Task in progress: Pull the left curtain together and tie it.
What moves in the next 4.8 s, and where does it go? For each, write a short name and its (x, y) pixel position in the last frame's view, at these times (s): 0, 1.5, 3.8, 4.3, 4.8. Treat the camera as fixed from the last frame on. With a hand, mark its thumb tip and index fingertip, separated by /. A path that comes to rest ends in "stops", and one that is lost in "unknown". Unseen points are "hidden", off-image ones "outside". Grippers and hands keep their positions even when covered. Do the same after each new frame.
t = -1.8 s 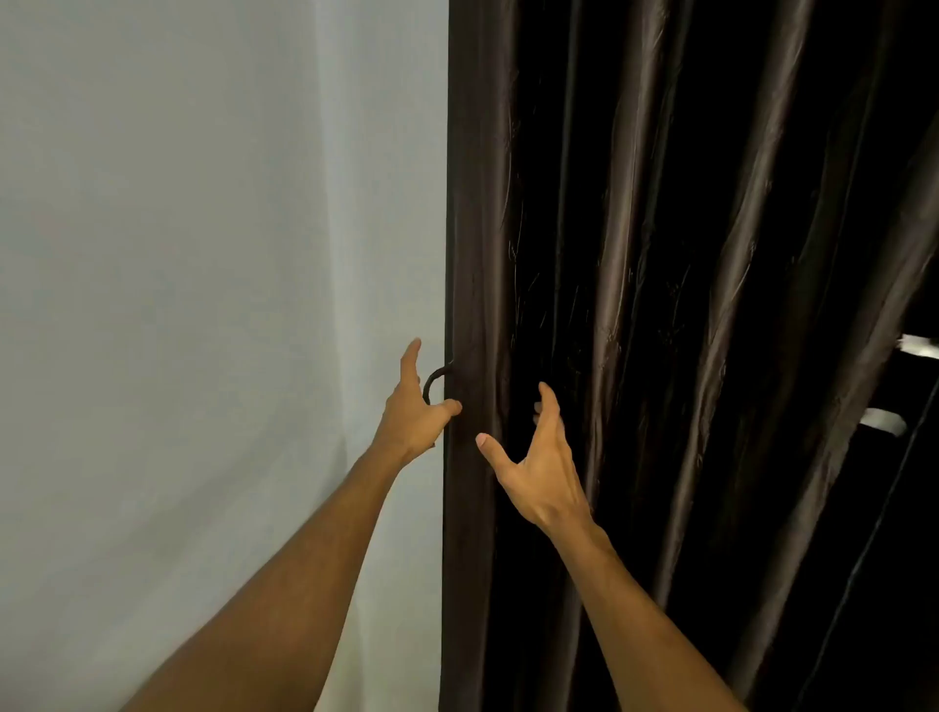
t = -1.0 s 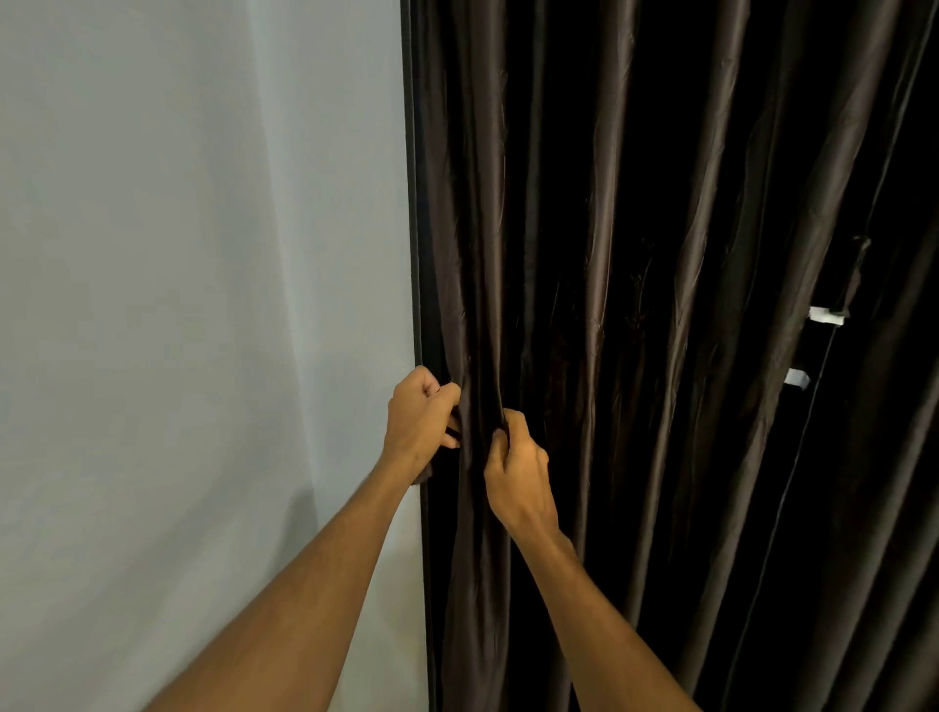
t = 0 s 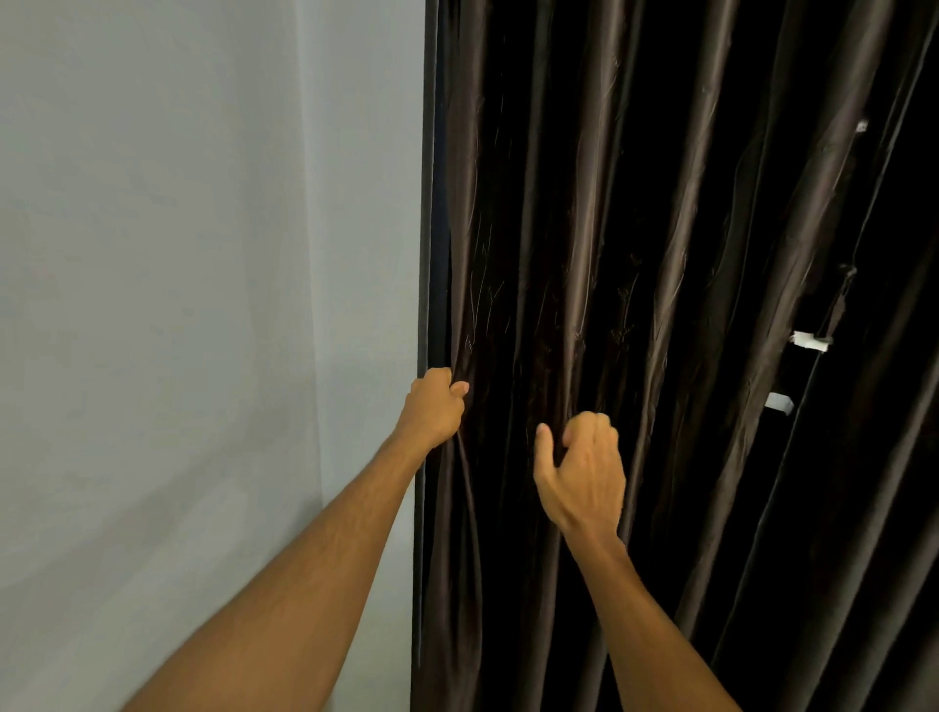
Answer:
dark brown curtain: (602, 352) (616, 348) (656, 355) (652, 368) (653, 350)
left hand: (460, 380)/(455, 397) (501, 389)/(493, 402) (557, 400)/(552, 410) (556, 396)/(541, 404) (571, 398)/(570, 411)
right hand: (542, 427)/(563, 439) (475, 456)/(475, 434) (541, 464)/(549, 422) (627, 461)/(674, 455) (650, 442)/(717, 434)

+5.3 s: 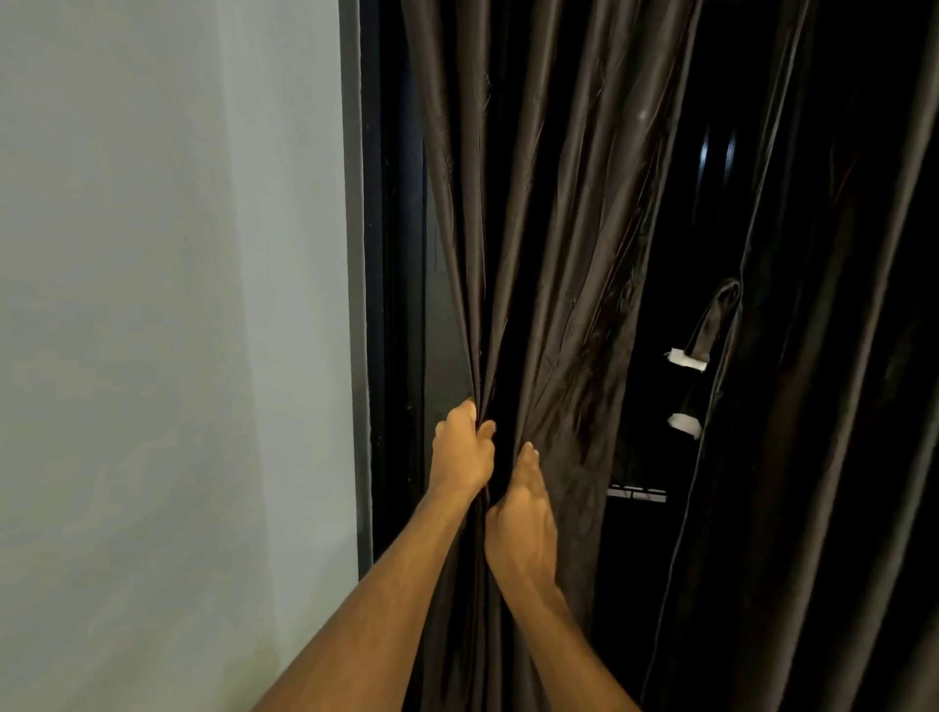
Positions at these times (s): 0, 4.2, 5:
dark brown curtain: (536, 352) (523, 324) (519, 320)
left hand: (485, 421)/(489, 430) (547, 422)/(521, 427) (533, 425)/(502, 391)
right hand: (501, 489)/(533, 439) (521, 458)/(516, 456) (567, 423)/(552, 401)

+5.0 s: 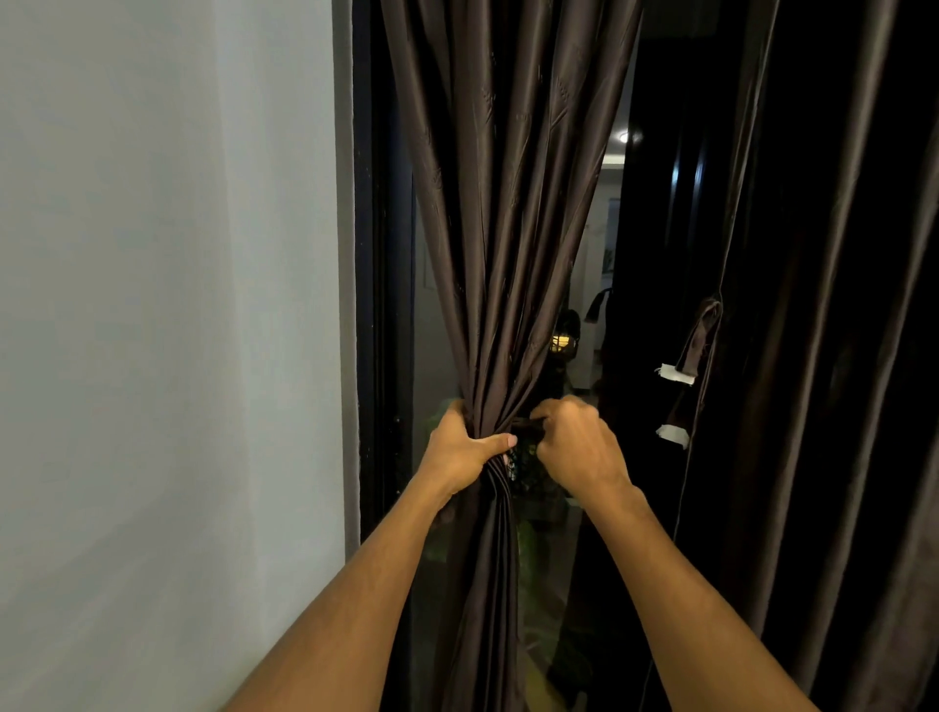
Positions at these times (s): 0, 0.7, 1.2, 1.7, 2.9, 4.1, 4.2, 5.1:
brown fabric tie strap: (525, 427) (488, 455) (466, 473) (489, 478) (493, 454) stops
left hand: (515, 437)/(487, 405) (510, 431)/(484, 433) (472, 449)/(470, 437) (482, 448)/(491, 447) (497, 454)/(490, 459) (491, 459)/(501, 446) (489, 459)/(502, 446) (489, 460)/(502, 457)
right hand: (547, 435)/(534, 414) (487, 470)/(483, 462) (479, 468)/(481, 474) (499, 480)/(491, 468) (501, 475)/(502, 443) (497, 453)/(503, 443) (497, 453)/(502, 441) (499, 438)/(506, 447)

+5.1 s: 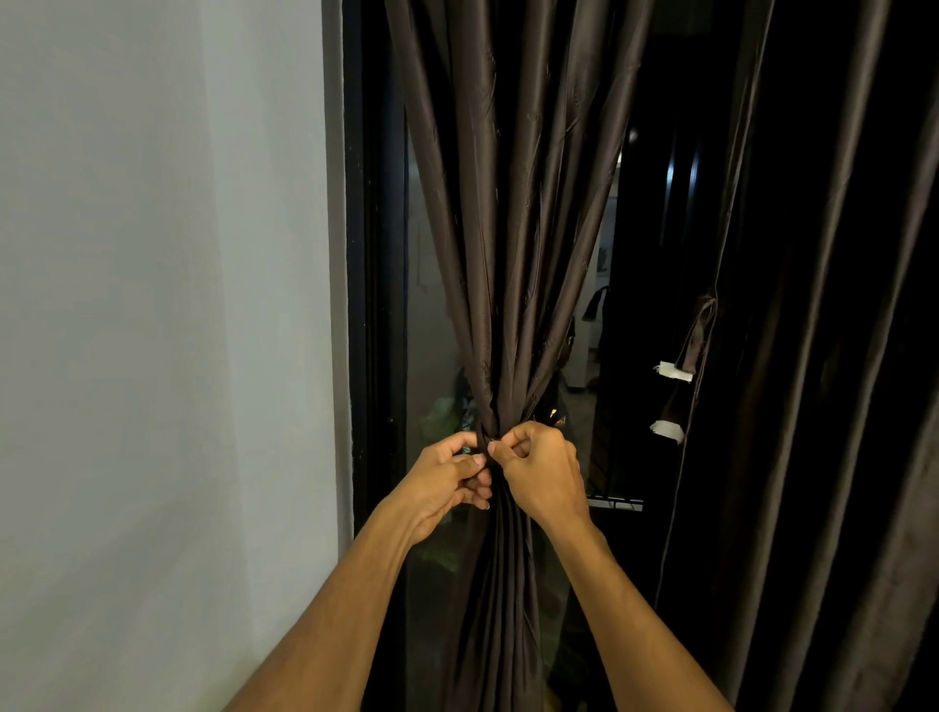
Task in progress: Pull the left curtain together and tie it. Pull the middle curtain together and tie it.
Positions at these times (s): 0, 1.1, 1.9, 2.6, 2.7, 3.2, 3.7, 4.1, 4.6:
dark brown curtain: (509, 338) (504, 333) (505, 328) (500, 336) (497, 342) (501, 313) stops
dark brown curtain: (814, 367) (814, 367) (814, 367) (814, 367) (814, 367) (814, 367) (814, 367) (814, 367) outside
brown fabric tie strap: (487, 448) (487, 454) (497, 444) (491, 441) (487, 443) (493, 424) stops
left hand: (483, 461)/(496, 458) (474, 457)/(489, 460) (460, 463)/(467, 462) (457, 443)/(463, 445) (458, 450)/(462, 450) (516, 509)/(516, 523) (670, 523)/(667, 537) (699, 460)/(699, 469) (706, 356)/(672, 334)
right hand: (493, 439)/(500, 448) (493, 441)/(502, 443) (541, 421)/(534, 428) (519, 440)/(518, 440) (513, 441)/(517, 445) (551, 507)/(542, 505) (727, 536)/(722, 550) (793, 471)/(795, 487) (806, 366)/(802, 366)

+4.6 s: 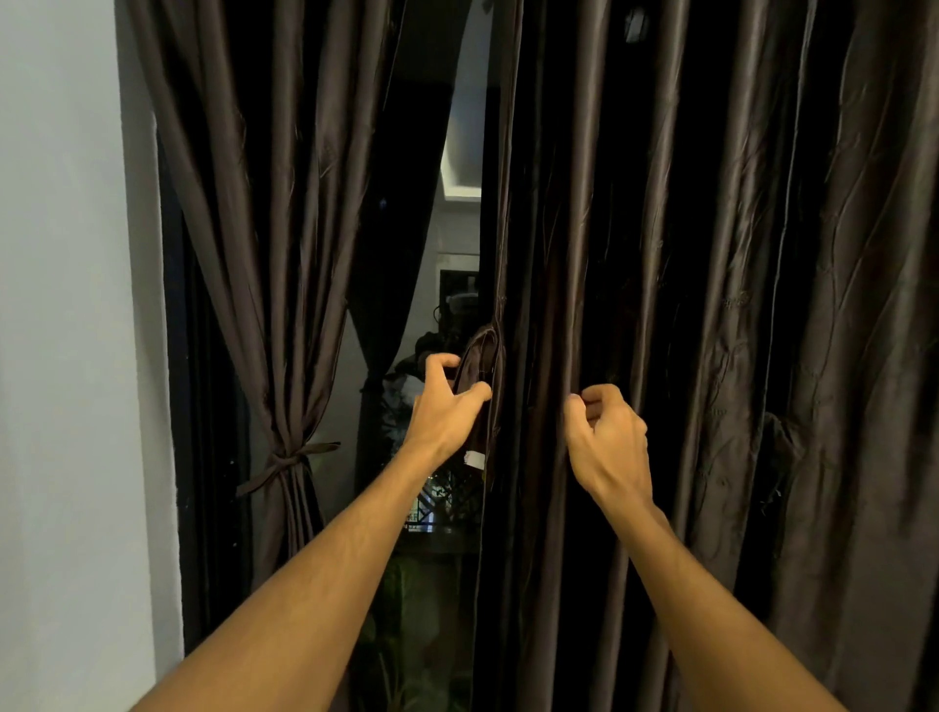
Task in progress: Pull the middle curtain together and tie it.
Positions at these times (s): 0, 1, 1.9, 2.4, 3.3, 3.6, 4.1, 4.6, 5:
dark brown curtain: (624, 352) (649, 340) (655, 343) (658, 347) (649, 345) (640, 347) (659, 350) stops
brown tie strap with white tabs: (477, 363) (511, 348) (542, 347) (540, 343) (534, 396) (539, 398) (547, 401) (557, 406) (570, 409)
left hand: (488, 385)/(465, 363) (496, 345)/(523, 338) (544, 329)/(560, 338) (546, 333)/(560, 327) (559, 312)/(552, 328) (560, 315)/(548, 329) (574, 319)/(573, 338) (578, 320)/(578, 337) (581, 321)/(587, 337)
right hand: (571, 393)/(580, 392) (507, 391)/(550, 335) (552, 381)/(574, 334) (540, 368)/(580, 314) (585, 358)/(614, 334) (620, 364)/(645, 329) (561, 408)/(579, 327) (573, 390)/(571, 340) (694, 350)/(737, 317)

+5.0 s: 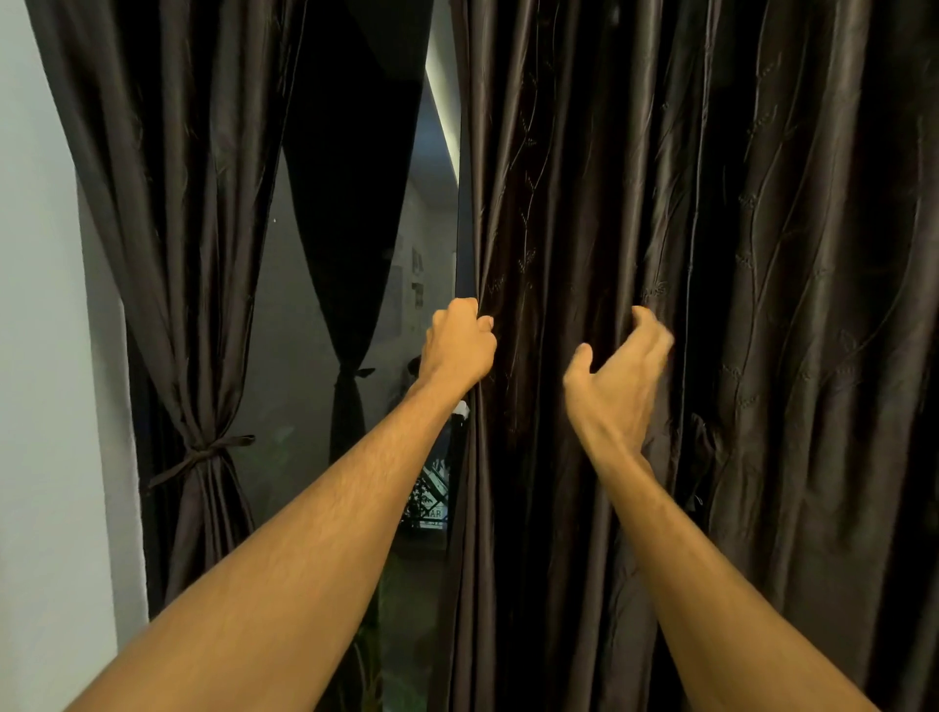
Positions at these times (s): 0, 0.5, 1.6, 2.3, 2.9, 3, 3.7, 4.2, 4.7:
dark brown curtain: (575, 352) (588, 348) (598, 357) (564, 306) (572, 306) (566, 303) (567, 300) (563, 319) (580, 328)
brown tie strap with white tabs: (462, 405) hidden (445, 381) hidden hidden hidden (481, 360) (478, 378) (531, 384)
left hand: (479, 315)/(475, 332) (512, 318)/(514, 337) (517, 316)/(522, 334) (554, 316)/(555, 334) (569, 314)/(567, 330) (582, 302)/(556, 329) (595, 291)/(523, 292) (601, 297)/(510, 287) (605, 305)/(568, 306)
right hand: (587, 345)/(633, 311) (503, 386)/(516, 329) (615, 378)/(667, 365) (543, 395)/(542, 366) (538, 404)/(551, 368) (538, 407)/(547, 376) (559, 410)/(571, 354) (557, 414)/(568, 341) (602, 377)/(581, 345)

